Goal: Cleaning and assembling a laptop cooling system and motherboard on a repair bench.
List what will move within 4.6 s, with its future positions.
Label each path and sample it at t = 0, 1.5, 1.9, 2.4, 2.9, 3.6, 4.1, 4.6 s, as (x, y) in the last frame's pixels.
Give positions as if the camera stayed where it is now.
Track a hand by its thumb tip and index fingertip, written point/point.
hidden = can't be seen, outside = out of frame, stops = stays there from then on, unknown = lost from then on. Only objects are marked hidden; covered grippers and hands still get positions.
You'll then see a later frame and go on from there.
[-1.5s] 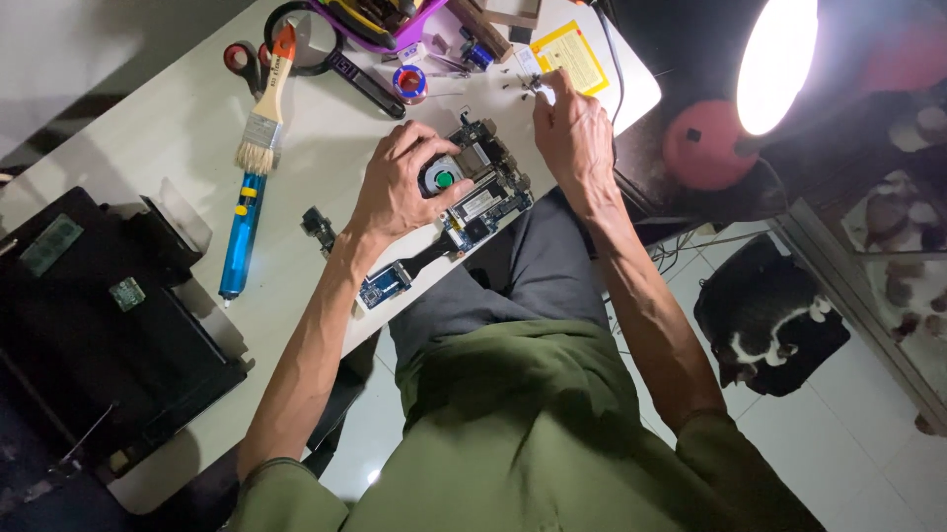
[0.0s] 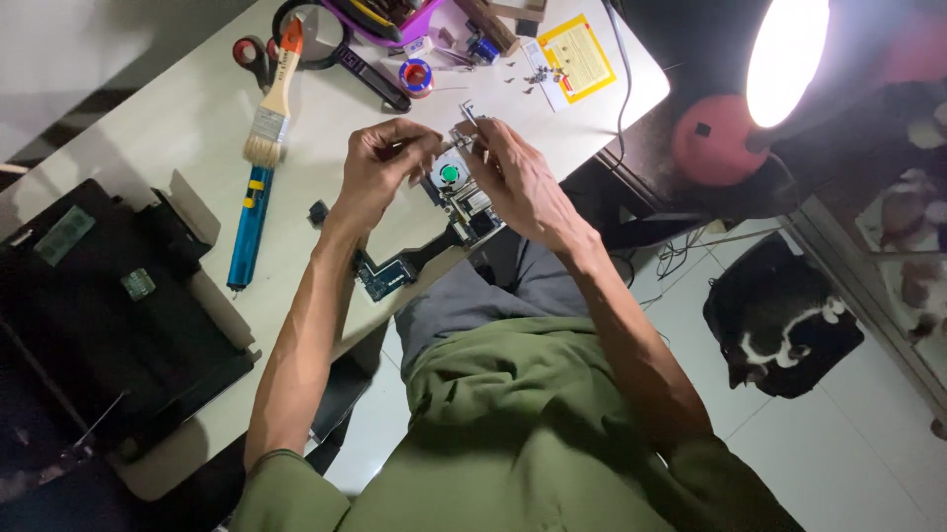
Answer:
small screwdriver with amber handle: hidden (519, 130) (524, 125) (522, 121) (540, 112) (567, 143) (544, 139) (550, 137)
left hand: (434, 143)/(441, 143) (441, 143)/(448, 142) (454, 154)/(459, 151) (464, 163)/(467, 152) (437, 149)/(440, 130) (457, 172)/(455, 161) (458, 163)/(447, 158) (458, 169)/(455, 155)
right hand: (468, 160)/(460, 128) (508, 136)/(517, 113) (513, 130)/(529, 115) (510, 125)/(524, 113) (532, 112)/(546, 93) (557, 143)/(571, 128) (535, 139)/(549, 123) (539, 139)/(555, 122)

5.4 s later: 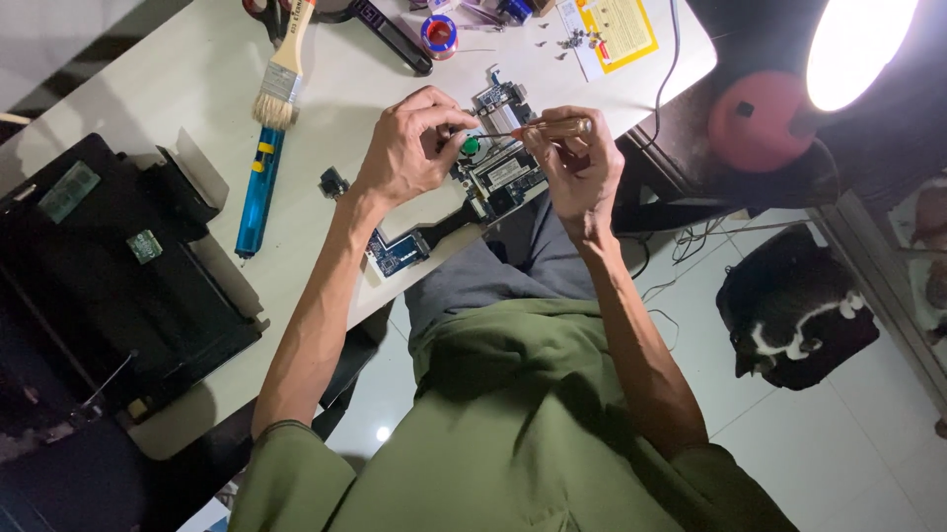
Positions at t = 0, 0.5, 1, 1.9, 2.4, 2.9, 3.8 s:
small screwdriver with amber handle: (542, 130) (542, 129) (541, 130) (602, 158) (632, 190) (636, 205) (634, 206)
left hand: (474, 135)/(477, 126) (480, 147)/(478, 126) (483, 150)/(479, 131) (474, 134)/(472, 139) (466, 127)/(465, 142) (466, 125)/(458, 132) (467, 133)/(457, 131)
right hand: (530, 135)/(546, 116) (530, 135)/(544, 118) (527, 133)/(544, 116) (590, 157)/(603, 149) (627, 189)/(642, 179) (634, 203)/(649, 193) (634, 205)/(647, 197)

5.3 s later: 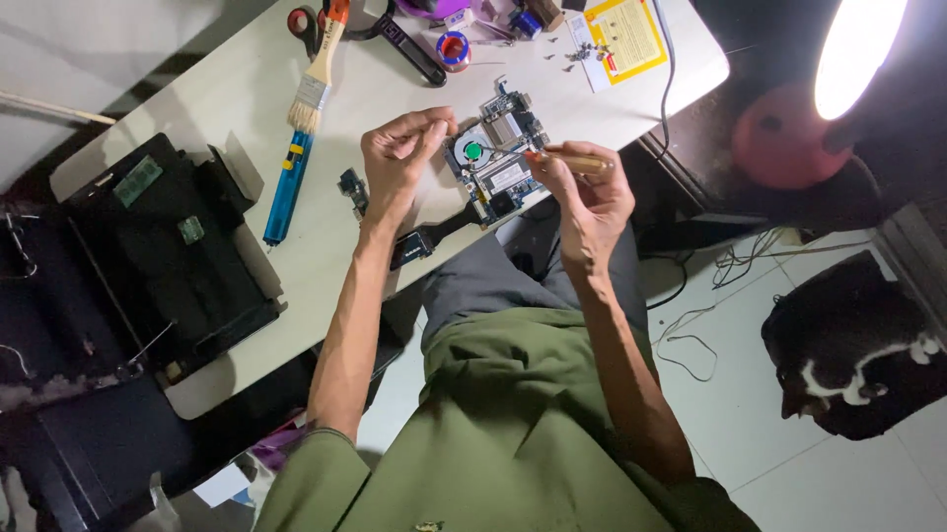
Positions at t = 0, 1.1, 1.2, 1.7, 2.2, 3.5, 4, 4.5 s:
small screwdriver with amber handle: (556, 158) (542, 82) (541, 83) (539, 83) (541, 83) (546, 91) stops
wooden paintbrush with orange tip: (315, 80) (315, 80) (315, 80) (315, 80) (315, 80) (312, 66) (264, 57) (203, 53)
left hand: (448, 124)/(453, 114) (461, 90)/(455, 71) (461, 90)/(455, 71) (464, 91)/(457, 72) (463, 88)/(459, 72) (331, 92)/(308, 65) (269, 62)/(291, 49) (232, 73)/(234, 49)
right hand: (549, 159)/(565, 141) (539, 81)/(542, 64) (536, 83)/(540, 66) (534, 86)/(541, 68) (538, 83)/(543, 65) (549, 87)/(552, 73) stops

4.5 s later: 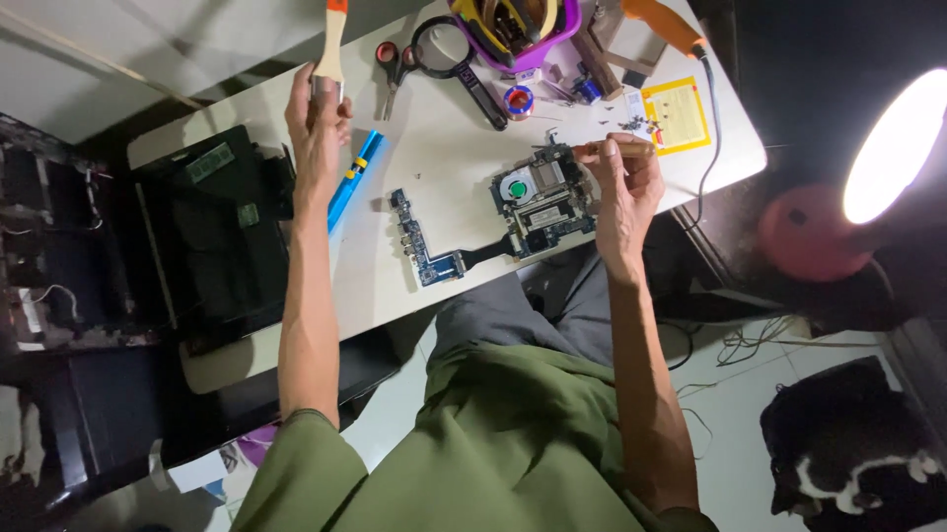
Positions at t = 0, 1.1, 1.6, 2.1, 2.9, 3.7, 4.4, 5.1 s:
small screwdriver with amber handle: (607, 151) (598, 151) (599, 151) (601, 151) (592, 152) (588, 154) (592, 156) (597, 159)
wooden paintbrush with orange tip: (329, 69) (351, 98) (362, 106) stops
yellow and black pliers: (488, 25) (488, 25) (490, 1) (469, 3) (381, 64) (311, 108) (320, 110) (320, 110)
left hand: (328, 87)/(332, 67) (362, 120)/(334, 103) outside outside (390, 56)/(395, 44) (308, 104)/(308, 100) (314, 110)/(310, 99) (318, 105)/(315, 90)
right hand: (607, 147)/(608, 138) (606, 148)/(606, 133) (601, 151)/(603, 139) (600, 151)/(602, 141) (597, 153)/(600, 140) (592, 151)/(596, 143) (597, 151)/(594, 151) (598, 152)/(592, 151)

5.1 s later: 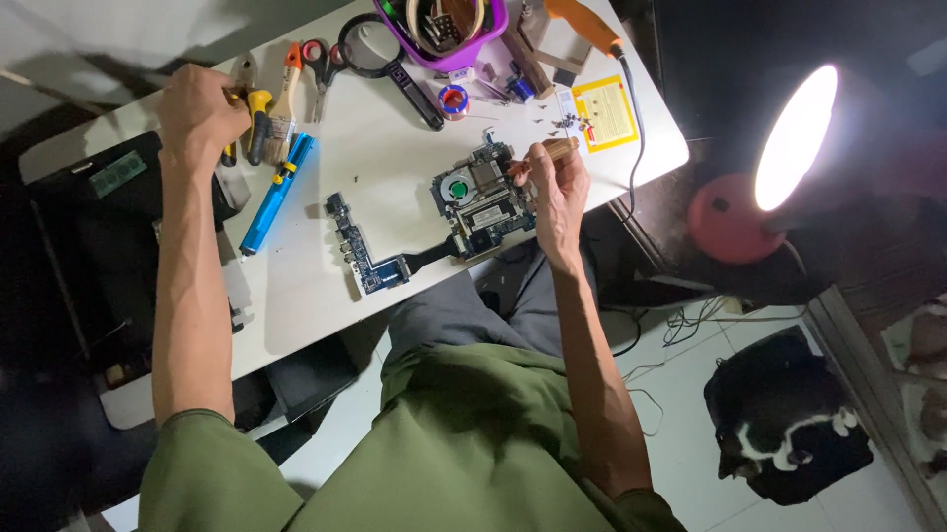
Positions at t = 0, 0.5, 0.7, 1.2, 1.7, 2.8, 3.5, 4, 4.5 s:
small screwdriver with amber handle: (539, 160) (561, 157) (569, 157) stops
roll of beige masking tape: (445, 18) (445, 18) (445, 18) (445, 18) (445, 18) outside (454, 13) stops
left hand: (247, 108)/(242, 92) (313, 71)/(301, 41) (458, 101)/(470, 95) (505, 107)/(513, 86) (464, 111)/(464, 83) outside outside outside outside
right hand: (539, 153)/(533, 152) (561, 157)/(544, 173) (568, 158)/(552, 175) (569, 156)/(551, 175) (571, 157)/(551, 176) (572, 158)/(556, 176) (567, 159)/(553, 177) (559, 161)/(548, 184) (557, 154)/(545, 182)

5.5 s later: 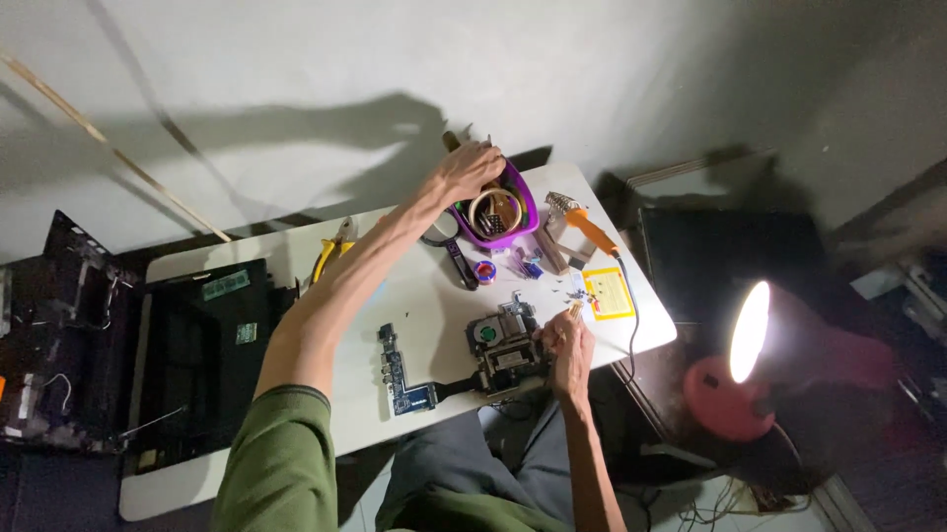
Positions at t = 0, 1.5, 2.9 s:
left hand: (483, 176)/(490, 170) (485, 172)/(486, 172) (495, 283)/(502, 274)

